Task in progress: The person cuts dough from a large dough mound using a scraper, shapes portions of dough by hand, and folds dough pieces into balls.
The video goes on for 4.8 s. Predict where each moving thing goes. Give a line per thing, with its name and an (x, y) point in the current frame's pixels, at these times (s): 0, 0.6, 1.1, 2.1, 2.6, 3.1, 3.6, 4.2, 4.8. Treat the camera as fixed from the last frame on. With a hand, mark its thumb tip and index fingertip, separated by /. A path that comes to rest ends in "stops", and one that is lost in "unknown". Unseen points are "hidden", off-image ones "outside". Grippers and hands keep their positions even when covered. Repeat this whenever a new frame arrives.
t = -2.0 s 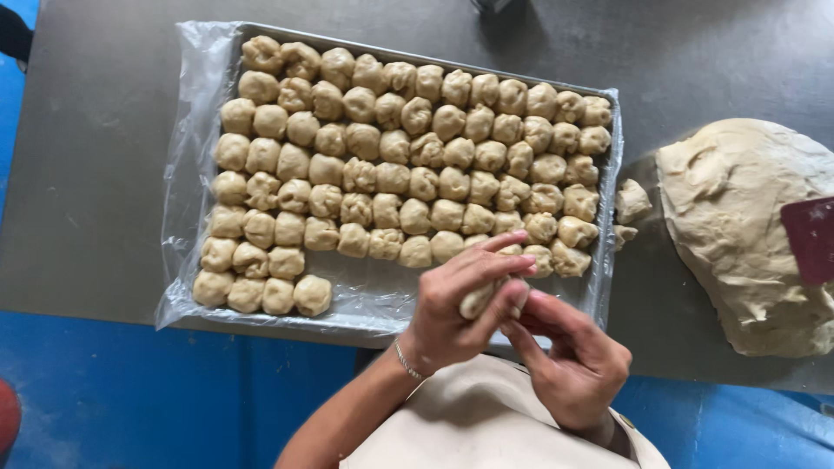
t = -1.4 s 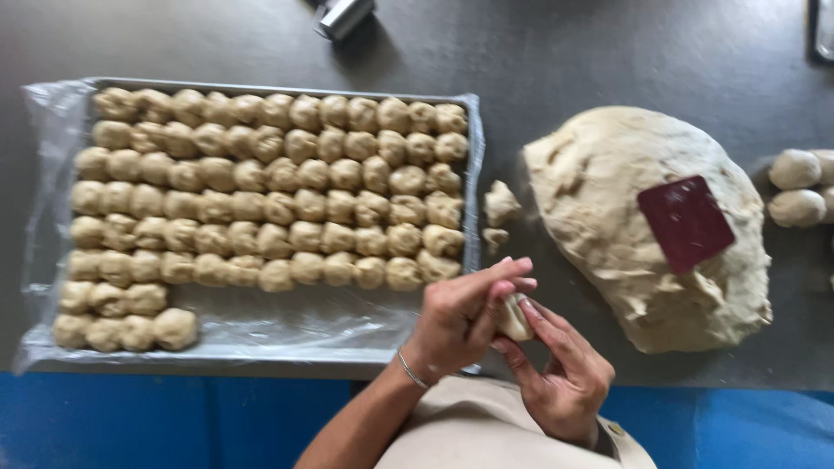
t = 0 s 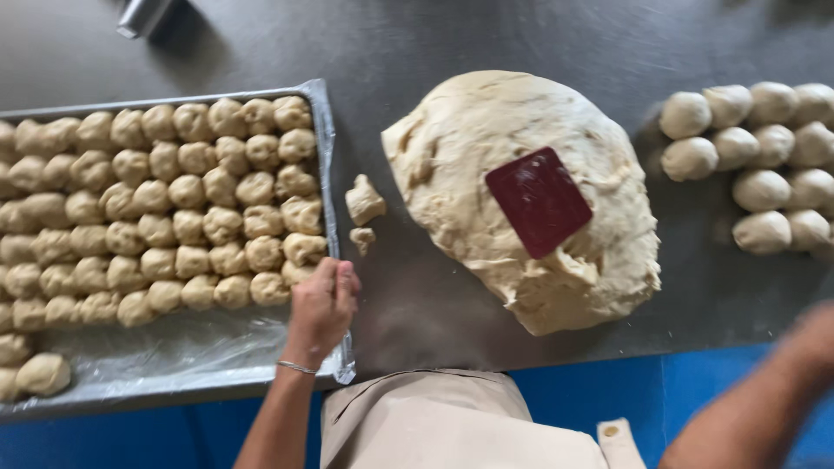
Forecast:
dough ball: (44, 374) (44, 374) (44, 374) (56, 359) (54, 341) (57, 328) (30, 352) (39, 339) (6, 356)
pale dough piece: (364, 199) (364, 199) (415, 251) (199, 320) (100, 346) (53, 313) (19, 341) hidden hidden
left hand: (348, 259)/(347, 275) (364, 246)/(355, 232) (356, 265)/(367, 281) (41, 365)/(39, 354) (7, 332)/(43, 335) (13, 337)/(62, 328) (2, 368)/(20, 332) (33, 350)/(37, 308) outside

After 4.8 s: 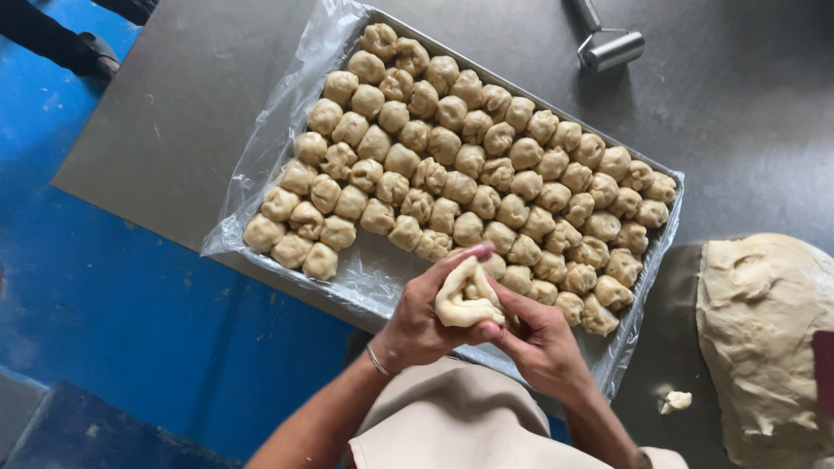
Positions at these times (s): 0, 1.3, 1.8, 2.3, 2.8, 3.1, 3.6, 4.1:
dark red dough scraper: (825, 373) (825, 373) (825, 373) (825, 373) (813, 351) (797, 454) (739, 439) (697, 465)
dough ball: (469, 297) (768, 403) outside outside outside stops
small dough scrap: (675, 401) (675, 401) (675, 401) (675, 401) (675, 403) (663, 385) (645, 355) (645, 355)
long dough strip: hidden hidden hidden hidden hidden hidden (729, 443) (698, 410)
left hand: (490, 327)/(481, 257) outside outside (739, 361)/(719, 335) (665, 428)/(675, 388) (633, 359)/(647, 343) (698, 439)/(683, 410) (700, 431)/(679, 397)
right hand: (487, 330)/(489, 275) (819, 456)/(792, 397) outside outside (823, 356)/outside (822, 466)/outside (750, 455)/(762, 439) (715, 460)/(725, 438)

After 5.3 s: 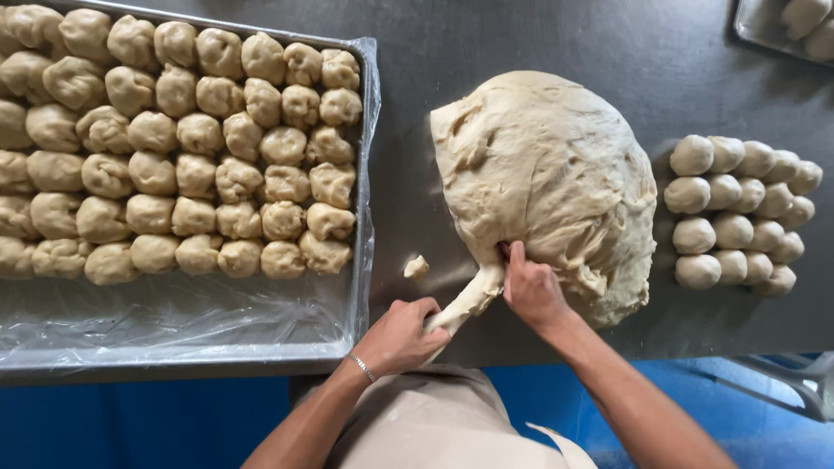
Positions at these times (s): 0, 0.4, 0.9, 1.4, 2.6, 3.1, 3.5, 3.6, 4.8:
dark red dough scraper: (506, 250) (510, 299) (478, 279) (426, 174) (491, 348) (427, 278) (423, 346) (493, 345) (494, 306)
long dough strip: (467, 302) (422, 297) (406, 297) (388, 297) (474, 308) (497, 311) (488, 308) stops
left hand: (444, 330)/(436, 320) (373, 325)/(377, 313) (350, 352)/(372, 343) (365, 348)/(377, 328) (419, 289)/(428, 277) (409, 316)/(417, 289) (414, 262)/(411, 223) (422, 293)/(433, 247) (467, 312)/(476, 287)
right hand: (507, 266)/(515, 254) (506, 313)/(522, 289) (482, 271)/(499, 245) (436, 189)/(443, 169) (482, 341)/(497, 329) (423, 291)/(437, 283) (422, 354)/(441, 342) (483, 342)/(501, 336) (488, 319)/(504, 315)

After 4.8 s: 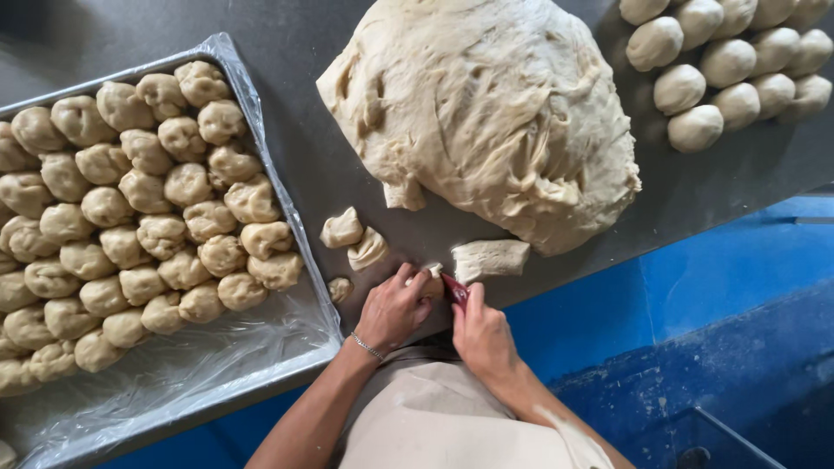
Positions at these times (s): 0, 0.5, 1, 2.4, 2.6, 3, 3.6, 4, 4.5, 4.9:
dark red dough scraper: (455, 289) (497, 278) (461, 321) (479, 260) (476, 199) (444, 196) stops
long dough strip: (490, 259) (475, 271) hidden hidden hidden hidden hidden hidden hidden hidden
pale dough piece: hidden hidden (498, 256) (400, 327) (359, 332) (310, 327) (103, 414) (142, 389) (100, 411) outside
pale dough piece: hidden hidden (418, 257) (393, 267) stops
pale dough piece: (430, 280) (385, 308) stops
dough ball: outside outside outside outside outside outside outside outside (18, 437) outside
left hand: (429, 305)/(428, 278) (459, 301)/(460, 271) (432, 289)/(426, 251) (389, 325)/(394, 302) (366, 338)/(362, 311) (90, 445)/(99, 426) outside outside outside outside
right hand: (454, 303)/(468, 294) (494, 281)/(512, 257) (469, 325)/(488, 305) (478, 242)/(491, 223) (461, 205)/(498, 181) (283, 304)/(278, 328) (50, 389)/(26, 430) (78, 401)/(103, 395) (27, 440)/(50, 426) outside

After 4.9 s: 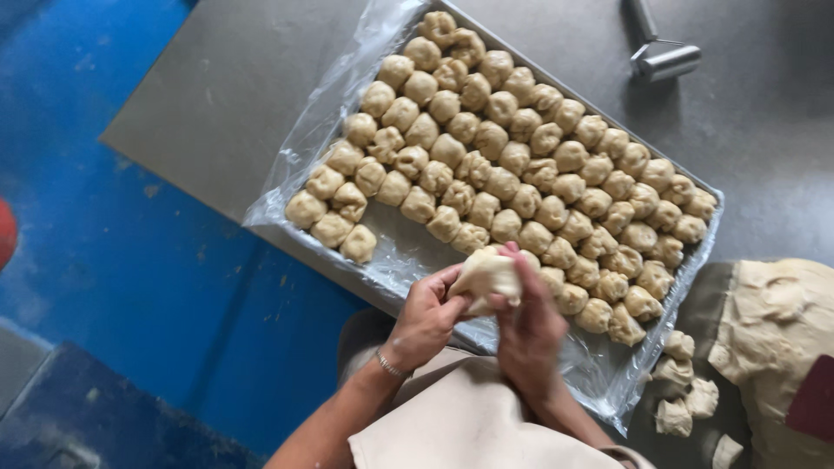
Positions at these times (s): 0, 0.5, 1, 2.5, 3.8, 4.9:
pale dough piece: (701, 397) (701, 397) (701, 397) (701, 397) (701, 397) (547, 343)
dough ball: (477, 289) (482, 300) (483, 286) (716, 423) outside outside
dough ball: (357, 244) (357, 244) (357, 244) (357, 244) (357, 244) (332, 242)
left hand: (472, 292)/(485, 269) (463, 316)/(483, 279) (466, 299)/(475, 250) (806, 456)/(809, 411) (558, 313)/(559, 303) (333, 245)/(339, 238)
right hand: (504, 297)/(521, 256) (489, 308)/(487, 265) (488, 308)/(492, 271) (711, 465)/(728, 417) (679, 461)/(700, 438) (556, 320)/(551, 325)

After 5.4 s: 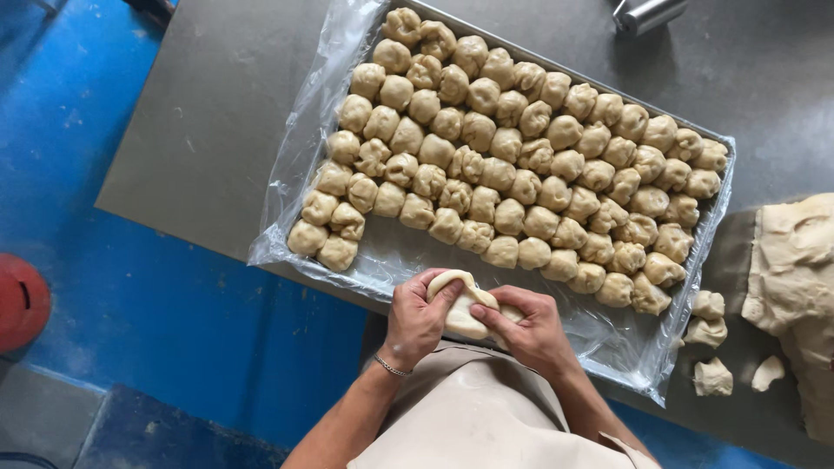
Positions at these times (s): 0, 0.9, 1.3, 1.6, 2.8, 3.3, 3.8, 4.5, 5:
pale dough piece: (508, 317) (530, 313) hidden hidden hidden hidden hidden hidden hidden
pale dough piece: (713, 378) (713, 378) (713, 378) (713, 378) (713, 378) (713, 378) (713, 378) (634, 368) (496, 289)
dough ball: (463, 306) (509, 322) (517, 323) (543, 316) (649, 365) outside outside hidden hidden
left hand: (462, 285)/(465, 280) (509, 324)/(515, 286) (499, 321)/(519, 294) (516, 365)/(533, 299) (688, 362)/(687, 332) (827, 414)/(828, 402) (678, 399)/(666, 373) (275, 260)/(271, 248) (341, 238)/(337, 231)
right hand: (472, 312)/(473, 303) (534, 338)/(543, 277) (530, 353)/(525, 309) (546, 332)/(545, 304) (636, 399)/(667, 379) outside outside (651, 362)/(636, 350) (518, 274)/(484, 266)

